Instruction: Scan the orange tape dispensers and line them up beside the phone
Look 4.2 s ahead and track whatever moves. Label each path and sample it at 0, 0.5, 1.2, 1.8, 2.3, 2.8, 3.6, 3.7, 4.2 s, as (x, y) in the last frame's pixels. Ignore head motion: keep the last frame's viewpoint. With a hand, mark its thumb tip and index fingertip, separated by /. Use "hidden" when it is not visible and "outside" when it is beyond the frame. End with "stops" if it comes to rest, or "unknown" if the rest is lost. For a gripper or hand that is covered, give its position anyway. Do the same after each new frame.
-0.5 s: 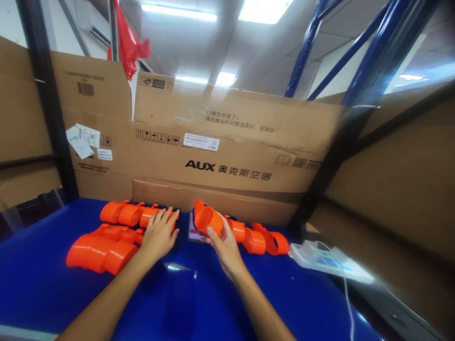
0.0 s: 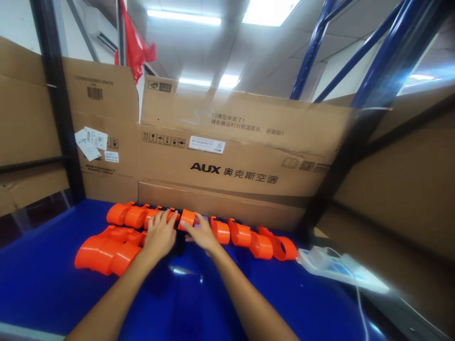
orange tape dispenser: (283, 248) (283, 248) (279, 246) (280, 221) (209, 241) (175, 222) (191, 235) (192, 236) (194, 239)
left hand: (172, 227)/(177, 211) (175, 226)/(181, 211) (189, 240)/(198, 229) (197, 239)/(204, 232) (200, 229)/(201, 225) (165, 209)/(171, 208) (184, 218)/(182, 216) (185, 219)/(183, 217) (187, 221)/(185, 217)
right hand: (182, 223)/(189, 212) (178, 233)/(186, 216) (268, 228)/(273, 223) (276, 219)/(275, 215) (207, 253)/(204, 238) (172, 311)/(183, 252) (211, 268)/(214, 248) (207, 265)/(207, 247) (192, 268)/(190, 263)

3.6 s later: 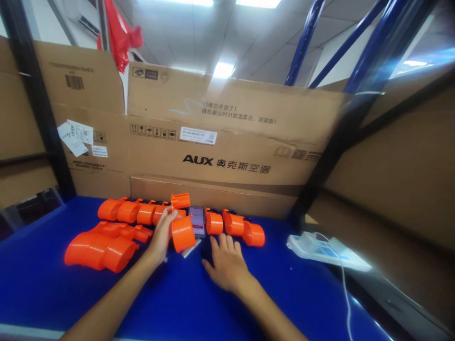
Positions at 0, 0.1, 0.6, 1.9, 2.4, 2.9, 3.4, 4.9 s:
orange tape dispenser: (182, 226) (183, 227) (185, 230) (184, 235) (187, 238) (192, 247) (193, 254) (194, 260)
small metal blade: hidden hidden hidden hidden hidden hidden (213, 239) (212, 222)
left hand: (175, 211)/(175, 209) (177, 212)/(176, 210) (179, 213)/(178, 209) (181, 216)/(180, 215) (184, 218)/(183, 216) (191, 225)/(190, 222) (194, 231)/(193, 225) (195, 227)/(195, 220)
right hand: (204, 258)/(208, 238) (200, 255)/(201, 237) (185, 258)/(184, 253) (183, 255)/(181, 249) (181, 276)/(178, 254) (192, 260)/(194, 255) (215, 223)/(220, 234) (215, 226)/(213, 221)

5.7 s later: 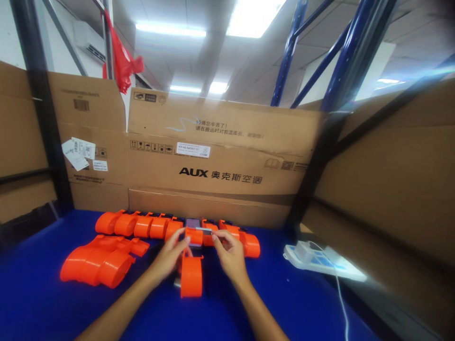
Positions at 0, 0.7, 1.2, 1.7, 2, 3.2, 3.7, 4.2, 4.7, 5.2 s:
orange tape dispenser: (192, 268) (191, 272) (186, 268) (181, 265) (178, 262) (194, 278) (194, 281) (186, 281) (186, 284) (186, 284)
small metal blade: (203, 229) (197, 231) (193, 227) (188, 224) (186, 221) (197, 237) (197, 238) (191, 237) stops
right hand: (213, 234)/(211, 234) (207, 240)/(203, 237) (218, 232)/(214, 231) (169, 287)/(167, 269) (175, 279)/(178, 270) (203, 245)/(199, 235) (202, 249)/(198, 234) (230, 251)/(230, 252) (229, 260)/(228, 250) (225, 258)/(225, 246)

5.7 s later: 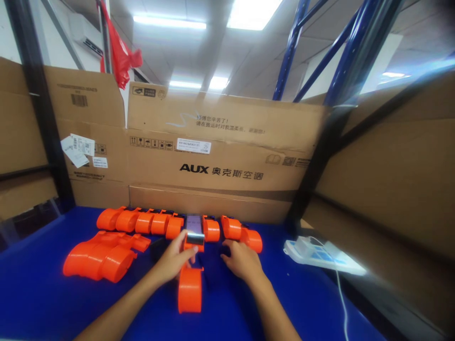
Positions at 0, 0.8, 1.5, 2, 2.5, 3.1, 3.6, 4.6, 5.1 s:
left hand: (198, 246)/(197, 238) (197, 245)/(196, 238) (197, 246)/(196, 237) (198, 246)/(197, 238) (196, 243)/(196, 236) (194, 241)/(193, 235) (196, 242)/(195, 236) (195, 245)/(202, 243) (198, 244)/(200, 249)

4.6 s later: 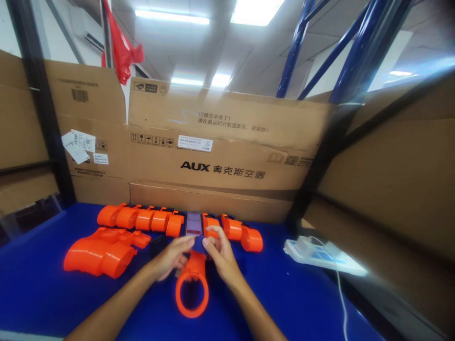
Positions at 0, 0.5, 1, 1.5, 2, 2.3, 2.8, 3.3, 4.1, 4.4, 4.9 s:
orange tape dispenser: (193, 282) (187, 283) (189, 263) (202, 274) (205, 281) (206, 261) (204, 255) (204, 255) (195, 240) stops
small blue plastic piece: (199, 244) (198, 246) (189, 229) (191, 236) (192, 241) (189, 231) hidden hidden hidden hidden hidden
blue plastic cover: hidden hidden hidden hidden (215, 240) (206, 230) (207, 236) (208, 236) (205, 244) stops
left hand: (196, 242)/(202, 241) (198, 242)/(200, 246) (187, 226)/(188, 229) (192, 236)/(193, 235) (193, 240)/(197, 235) (188, 230)/(189, 232) (191, 235)/(190, 224) (192, 236)/(191, 223) (193, 242)/(191, 221) (194, 241)/(190, 225) (193, 240)/(187, 227)
right hand: (204, 239)/(206, 229) (201, 238)/(204, 234) (212, 241)/(216, 244) (220, 244)/(221, 249) (218, 230)/(215, 230) (211, 235)/(207, 226) (206, 243)/(206, 226) (206, 242)/(205, 228) (203, 253)/(203, 230) (202, 253)/(199, 235) (201, 253)/(199, 233)

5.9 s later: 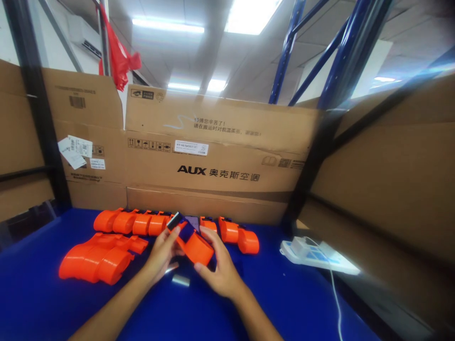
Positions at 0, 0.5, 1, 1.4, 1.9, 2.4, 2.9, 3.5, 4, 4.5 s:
orange tape dispenser: (194, 244) (264, 223) (265, 240) (264, 243) stops
orange tape dispenser: (116, 265) (116, 265) (116, 265) (119, 261) (126, 241) (188, 233) (188, 258) (171, 242) (174, 246) (174, 247)
small metal blade: (171, 268) (171, 268) (171, 268) (171, 268) (171, 268) (171, 268) (171, 268) (171, 268) (182, 255) (192, 243)
left hand: (181, 228)/(181, 229) (191, 242)/(192, 234) (189, 246)/(191, 240) (138, 245)/(135, 231) (144, 241)/(137, 227) (188, 231)/(190, 219) (196, 237)/(198, 226) (171, 217)/(174, 226) (175, 219)/(176, 226) (175, 220)/(176, 227)
right hand: (198, 260)/(202, 230) (257, 221)/(264, 221) (259, 226)/(271, 234) (263, 222)/(269, 220) (250, 227)/(247, 223) (210, 229)/(204, 227) (209, 229)/(205, 233) (182, 268)/(180, 268) (184, 267)/(181, 263) (196, 247)/(195, 248)

